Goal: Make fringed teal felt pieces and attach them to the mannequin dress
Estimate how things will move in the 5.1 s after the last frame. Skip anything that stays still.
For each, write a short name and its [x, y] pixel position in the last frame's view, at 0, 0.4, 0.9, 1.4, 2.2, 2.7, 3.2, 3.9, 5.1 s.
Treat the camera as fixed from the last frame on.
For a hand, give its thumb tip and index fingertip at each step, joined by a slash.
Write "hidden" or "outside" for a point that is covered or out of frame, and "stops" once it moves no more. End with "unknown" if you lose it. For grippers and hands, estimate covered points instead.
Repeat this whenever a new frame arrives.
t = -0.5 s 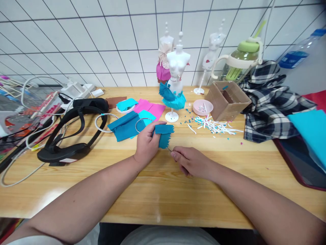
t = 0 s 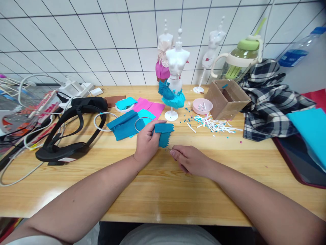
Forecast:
left hand: [159, 127]/[165, 121] [160, 126]/[165, 122] [160, 128]/[166, 122] [160, 128]/[166, 123] [162, 129]/[168, 125] [163, 130]/[169, 127] [164, 131]/[170, 128] [160, 128]/[167, 122] [160, 128]/[167, 123]

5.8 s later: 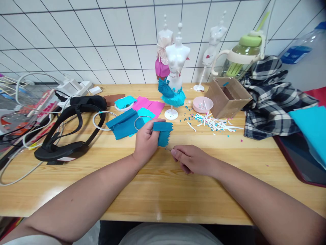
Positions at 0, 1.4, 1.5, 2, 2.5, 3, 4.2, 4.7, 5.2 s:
fringed teal felt piece: [164, 133] [165, 134] [164, 134] [162, 133] [159, 133] [160, 130] [164, 135] [168, 138] [168, 139]
small black thread snips: [173, 151] [174, 149] [174, 149] [177, 146] [182, 150] [186, 161] [206, 129] [214, 131] [214, 131]
left hand: [159, 125]/[165, 120] [160, 127]/[166, 121] [161, 126]/[166, 121] [161, 123]/[164, 127] [158, 121]/[159, 127] [160, 121]/[163, 122] [165, 127]/[166, 131] [169, 131]/[169, 138] [169, 131]/[165, 140]
right hand: [171, 151]/[178, 162] [172, 149]/[178, 161] [173, 149]/[178, 160] [175, 146]/[183, 156] [177, 134]/[171, 142] [172, 151]/[168, 159] [206, 132]/[208, 130] [177, 139]/[175, 139] [179, 138]/[178, 133]

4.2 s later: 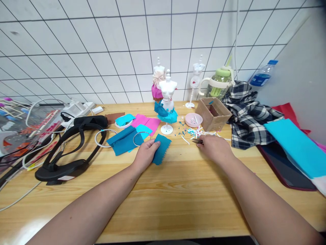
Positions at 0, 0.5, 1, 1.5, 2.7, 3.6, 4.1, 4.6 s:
fringed teal felt piece: [161, 149] [165, 152] [165, 153] [166, 158] [164, 158] [168, 150] [169, 148] [171, 149]
small black thread snips: [199, 142] [206, 144] stops
left hand: [162, 142]/[164, 146] [166, 145]/[166, 152] [166, 146]/[162, 154] [170, 150]/[170, 153] [159, 143]/[159, 136] [170, 165]/[172, 165] [169, 162]/[170, 163] [169, 161]/[169, 162]
right hand: [199, 145]/[201, 143] [173, 153]/[172, 153] [175, 152]/[174, 147] [175, 153]/[174, 157] [172, 172]/[171, 169] [175, 163]/[174, 162] [174, 160]/[175, 162] [174, 159]/[175, 161]

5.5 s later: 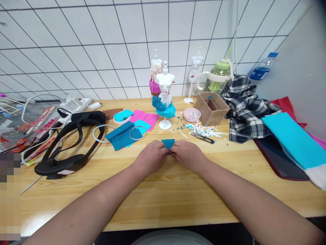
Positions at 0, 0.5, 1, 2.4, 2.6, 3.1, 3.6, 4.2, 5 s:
fringed teal felt piece: [169, 145] [169, 146] [169, 147] [169, 151] [170, 152] [169, 152] [171, 153] [170, 140] [171, 154]
left hand: [167, 154]/[170, 155] [168, 154]/[169, 155] [168, 153]/[170, 154] [167, 153]/[169, 153] [167, 153]/[168, 153] [167, 152]/[165, 153] [168, 154]/[168, 154] [171, 147]/[170, 141] [171, 150]/[172, 151]
right hand: [172, 153]/[173, 155] [172, 152]/[173, 155] [173, 153]/[173, 153] [174, 152]/[173, 153] [174, 152]/[172, 152] [175, 151]/[173, 153] [171, 155]/[171, 155] [173, 141]/[173, 143] [172, 151]/[167, 147]

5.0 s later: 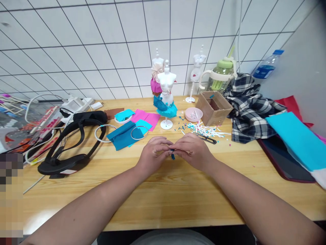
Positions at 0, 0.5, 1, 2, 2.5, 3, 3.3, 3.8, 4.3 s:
fringed teal felt piece: [173, 154] [173, 159] [171, 148] [167, 148] [167, 147] [168, 143] [169, 144] [168, 142] [171, 146]
left hand: [173, 150]/[173, 151] [175, 158]/[176, 159] [173, 151]/[173, 145] [172, 150]/[172, 143] [169, 147]/[170, 147] [167, 145]/[168, 144] [168, 146]/[167, 145] [167, 144]/[166, 144] [170, 147]/[169, 148]
right hand: [173, 151]/[169, 148] [174, 156]/[173, 158] [176, 144]/[175, 146] [174, 146]/[173, 146] [172, 146]/[172, 147] [186, 143]/[186, 141] [185, 140]/[186, 140] [179, 139]/[175, 144] [172, 148]/[174, 150]

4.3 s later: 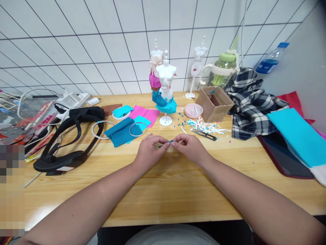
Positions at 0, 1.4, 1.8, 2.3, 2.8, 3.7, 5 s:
fringed teal felt piece: [170, 142] [169, 141] [173, 152] [165, 146] [167, 154] [163, 147] [162, 147]
left hand: [169, 144]/[169, 145] [168, 142]/[168, 142] [171, 151]/[171, 153] [168, 144]/[167, 146] [173, 157]/[173, 157] [169, 147]/[169, 146] [167, 148]/[163, 146]
right hand: [171, 144]/[173, 146] [171, 145]/[172, 145] [176, 147]/[174, 149] [172, 146]/[170, 148] [173, 155]/[173, 154] [172, 148]/[169, 143] [174, 149]/[172, 149]

